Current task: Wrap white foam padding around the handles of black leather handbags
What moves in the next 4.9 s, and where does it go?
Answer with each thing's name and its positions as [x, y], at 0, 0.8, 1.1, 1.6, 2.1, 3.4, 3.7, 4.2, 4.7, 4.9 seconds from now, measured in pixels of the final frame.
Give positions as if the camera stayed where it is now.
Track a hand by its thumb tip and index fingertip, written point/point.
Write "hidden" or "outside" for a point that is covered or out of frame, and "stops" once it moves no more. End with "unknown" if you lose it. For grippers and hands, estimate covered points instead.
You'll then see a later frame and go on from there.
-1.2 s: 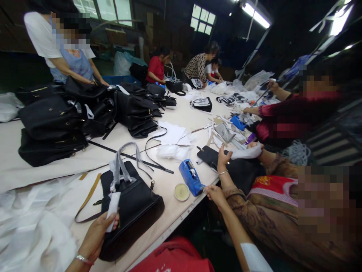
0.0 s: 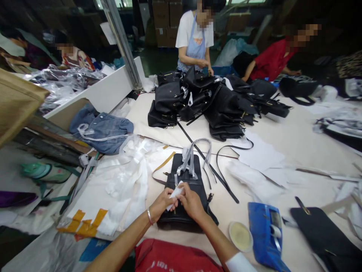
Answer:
white foam sheet: hidden hidden hidden hidden [260, 176] [235, 184] [234, 189] [222, 195] [218, 194] [225, 194]
left hand: [177, 198]/[176, 196] [174, 187]/[176, 194] [176, 189]/[177, 196] [177, 196]/[176, 198] [217, 201]/[213, 195] [216, 188]/[213, 187] [224, 188]/[223, 190] [220, 187]/[218, 182] [219, 190]/[219, 188] [223, 193]/[222, 189]
right hand: [180, 196]/[179, 191] [175, 191]/[178, 187] [203, 186]/[202, 185] [214, 197]/[220, 188] [213, 190]/[211, 191] [240, 196]/[238, 188] [225, 198]/[220, 191] [223, 202]/[216, 192] [224, 198]/[224, 189] [228, 192]/[225, 188]

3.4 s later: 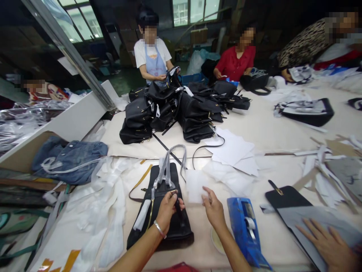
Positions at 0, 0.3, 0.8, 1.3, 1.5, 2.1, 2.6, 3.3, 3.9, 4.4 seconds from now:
white foam sheet: [196, 186] [191, 192] [179, 202] [177, 201] [182, 200] [185, 201] stops
left hand: [178, 195]/[180, 193] [183, 194]/[185, 196] [181, 192]/[181, 187] [179, 197]/[184, 193] [184, 199]/[187, 194] [187, 200]/[192, 195] [189, 203]/[194, 198] [189, 203]/[192, 197] [190, 201]/[194, 199] [190, 203]/[194, 204]
right hand: [205, 196]/[205, 188] [190, 202]/[187, 196] [183, 208]/[180, 198] [187, 203]/[189, 194] [188, 196]/[186, 193] [189, 193]/[189, 187] [190, 193]/[189, 193] stops

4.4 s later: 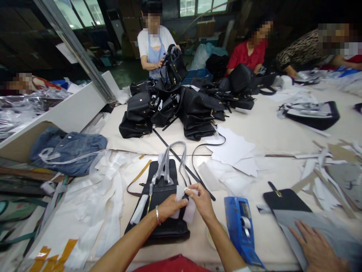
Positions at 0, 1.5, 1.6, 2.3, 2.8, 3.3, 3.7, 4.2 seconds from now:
white foam sheet: [185, 199] [175, 207] [174, 208] [187, 203] [194, 197] [190, 205] [188, 211] [187, 214]
left hand: [188, 201]/[192, 201] [176, 197]/[184, 198] [176, 198]/[184, 201] [187, 202]/[187, 199] [191, 207]/[196, 207] [196, 207]/[191, 203] [193, 210]/[188, 206] [193, 212]/[188, 207]
right hand: [188, 190]/[190, 189] [173, 211]/[174, 196] [176, 208]/[176, 195] [191, 196]/[193, 202] [197, 194]/[196, 200] [196, 204]/[194, 200] [268, 256]/[265, 258] outside

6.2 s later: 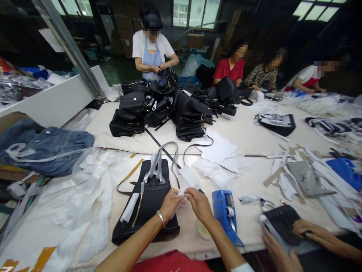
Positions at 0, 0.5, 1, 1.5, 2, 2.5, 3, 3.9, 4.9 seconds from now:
white foam sheet: [181, 196] [177, 199] [180, 197] [177, 200] [173, 200] [177, 200] [179, 198] [181, 202] [178, 205]
left hand: [185, 196]/[181, 196] [182, 190]/[182, 193] [186, 192]/[182, 194] [177, 199]/[182, 204] [175, 201]/[177, 201] [182, 202]/[179, 205] [183, 204]/[183, 201] [185, 209]/[184, 205] [181, 210]/[180, 208]
right hand: [188, 195]/[185, 195] [186, 189]/[185, 189] [183, 188]/[181, 189] [181, 202]/[180, 197] [176, 204]/[175, 200] [183, 205]/[183, 200] [180, 202]/[183, 201] unknown

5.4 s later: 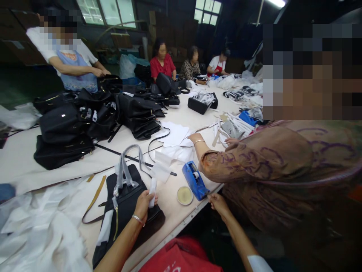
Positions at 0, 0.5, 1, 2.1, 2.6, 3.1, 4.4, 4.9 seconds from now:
black leather backpack with wrapped straps: [126, 212] [126, 212] [126, 212] [126, 212] [126, 212] [132, 208] [122, 199] [141, 152]
white foam sleeve: [105, 227] [105, 227] [105, 227] [105, 227] [105, 227] [104, 218] hidden hidden
white foam sheet: [153, 192] [152, 191] [152, 191] [148, 192] [141, 197] [140, 204] [137, 191] [165, 136]
left hand: [158, 193]/[156, 194] [155, 192]/[153, 192] [154, 194]/[153, 191] [146, 188]/[151, 193] [140, 195]/[142, 197] [105, 214]/[108, 210] unknown
right hand: [211, 196]/[211, 201] [162, 191]/[161, 193] [156, 189]/[154, 183] [134, 152]/[139, 150] [136, 173]/[139, 177] [137, 205]/[139, 206] [137, 196]/[135, 186] [162, 134]/[160, 129]

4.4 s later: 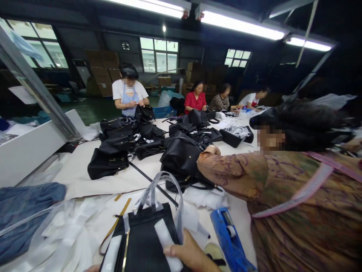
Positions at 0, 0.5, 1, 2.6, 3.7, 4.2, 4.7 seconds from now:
black leather backpack with wrapped straps: [144, 242] [172, 190] [191, 136] [236, 134] stops
black leather backpack with bare straps: [181, 155] [181, 155] [181, 155] [184, 149] [156, 150] [131, 228] outside
white foam sheet: [167, 244] [208, 181] [214, 131] hidden hidden hidden hidden
right hand: [168, 254]/[165, 233] [207, 180]/[201, 169] [213, 132]/[215, 128] [220, 146]/[220, 143] [165, 139]/[166, 139] [131, 187]/[131, 186] [174, 259]/[169, 258]

